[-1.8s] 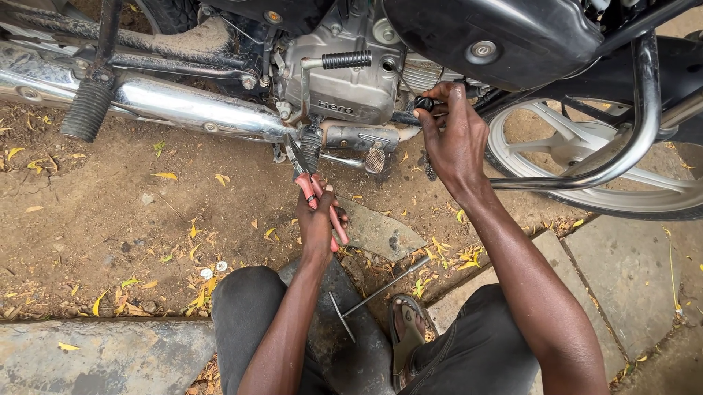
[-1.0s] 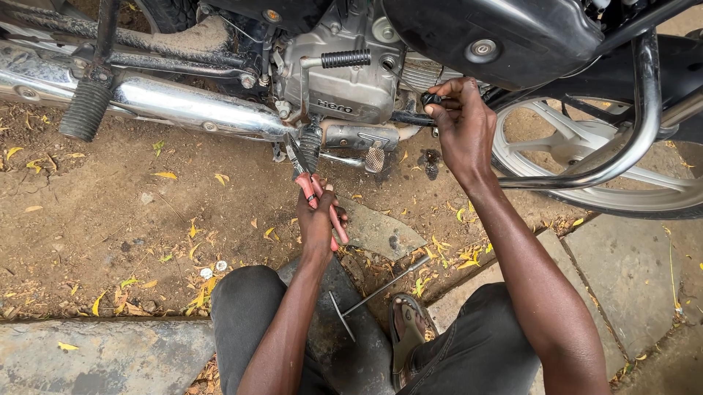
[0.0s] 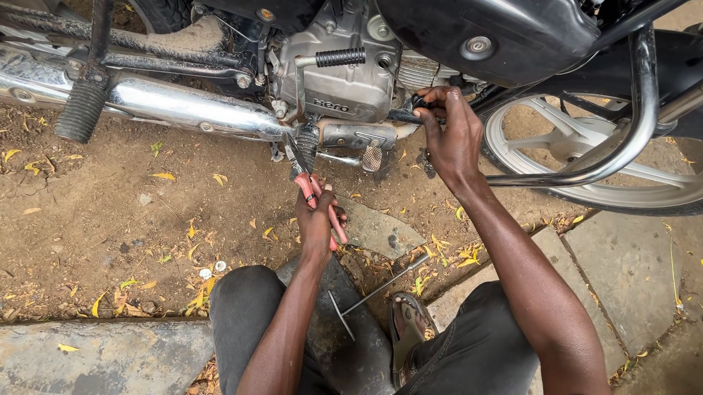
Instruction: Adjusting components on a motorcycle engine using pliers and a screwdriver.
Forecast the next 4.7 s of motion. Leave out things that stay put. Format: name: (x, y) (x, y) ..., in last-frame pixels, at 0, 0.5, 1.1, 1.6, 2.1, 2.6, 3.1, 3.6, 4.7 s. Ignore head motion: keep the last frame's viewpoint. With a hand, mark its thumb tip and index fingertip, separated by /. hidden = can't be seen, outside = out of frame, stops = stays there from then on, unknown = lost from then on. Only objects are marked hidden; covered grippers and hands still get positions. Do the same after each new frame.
black oil dipstick cap: (418, 102) (427, 100) (424, 104) (424, 107) (422, 112) (420, 117) (422, 112) (423, 100) (429, 104)
right hand: (415, 112)/(428, 100) (423, 108)/(436, 95) (424, 112)/(438, 93) (418, 111)/(430, 97) (410, 123)/(415, 104) (418, 124)/(427, 106) (418, 119)/(429, 103) (423, 111)/(434, 97) (429, 113)/(437, 99)

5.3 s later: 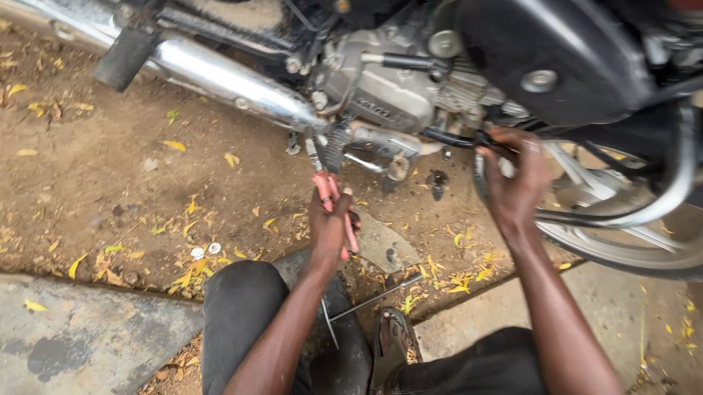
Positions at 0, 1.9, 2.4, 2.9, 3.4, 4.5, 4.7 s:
left hand: (347, 193)/(339, 181) (352, 187)/(339, 171) (351, 190)/(341, 174) (350, 189)/(339, 173) (335, 182)/(331, 175) stops

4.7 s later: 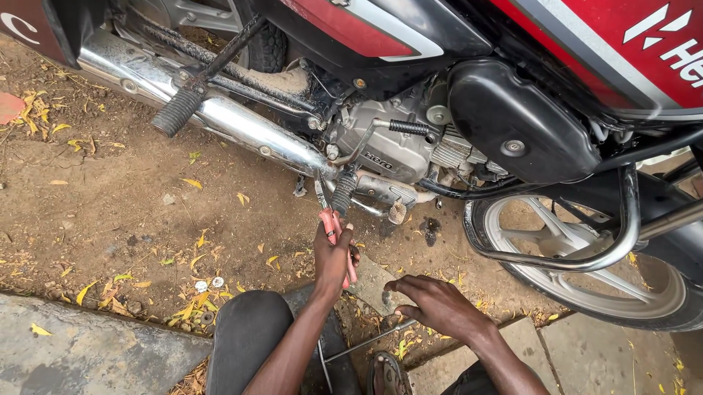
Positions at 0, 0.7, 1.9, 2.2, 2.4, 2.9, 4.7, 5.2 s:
left hand: (350, 229)/(343, 223) (351, 228)/(343, 220) (350, 230)/(340, 216) (342, 234)/(332, 220) (343, 230)/(332, 215) (346, 230)/(339, 219) (351, 222)/(343, 215) (353, 221)/(336, 208)
right hand: (398, 316)/(387, 288) (397, 315)/(386, 289) (385, 316)/(375, 289) (379, 318)/(371, 289) (383, 316)/(373, 287) (388, 319)/(377, 289) unknown

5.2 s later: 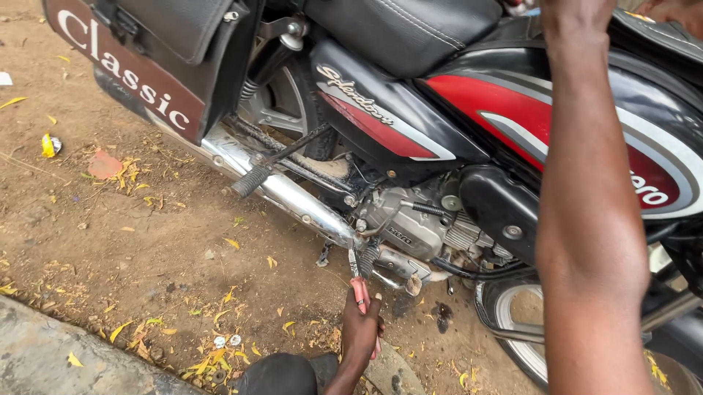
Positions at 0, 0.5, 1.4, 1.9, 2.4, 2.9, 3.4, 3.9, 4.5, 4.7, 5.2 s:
pink-handled pliers: (360, 293) (353, 280) (355, 290) (356, 290) (357, 290) (357, 290) (356, 291) stops
black oil dipstick cap: hidden hidden (503, 247) (478, 224) (467, 217) (463, 213) (470, 214) (469, 219) (464, 218) (459, 217) (457, 217)

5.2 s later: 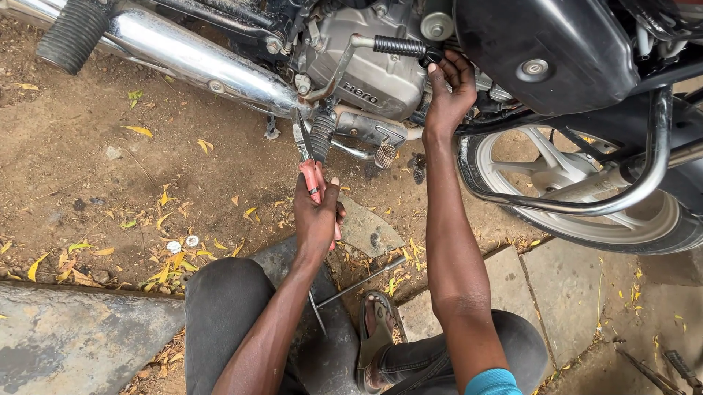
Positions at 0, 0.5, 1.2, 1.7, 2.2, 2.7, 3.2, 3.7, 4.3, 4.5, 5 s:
right hand: (431, 68)/(446, 52) (438, 67)/(452, 54) (430, 54)/(435, 52) (427, 51)/(437, 61) (425, 56)/(433, 63) (431, 52)/(428, 44) (433, 51)/(432, 43) (425, 51)/(429, 49) (432, 56)/(435, 46) (429, 52)/(435, 52) (441, 61)/(438, 48)

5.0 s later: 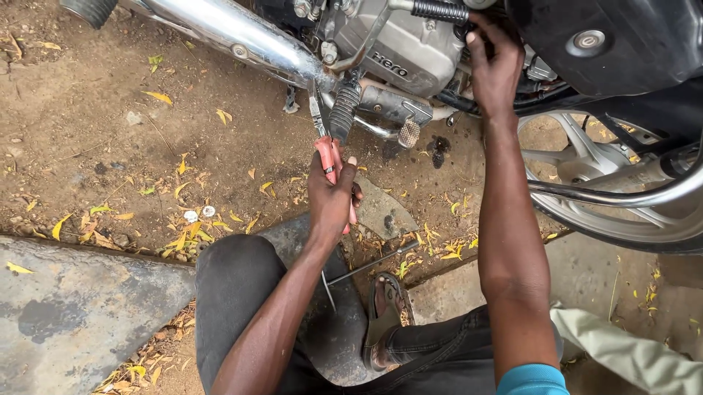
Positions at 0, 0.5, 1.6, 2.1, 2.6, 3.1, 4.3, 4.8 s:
right hand: (476, 33)/(475, 19) (483, 26)/(472, 44) (472, 33)/(476, 19) (486, 28)/(476, 39) (471, 20)/(476, 26) (478, 26)/(475, 33) (502, 35)/(475, 12) (485, 41)/(484, 37)

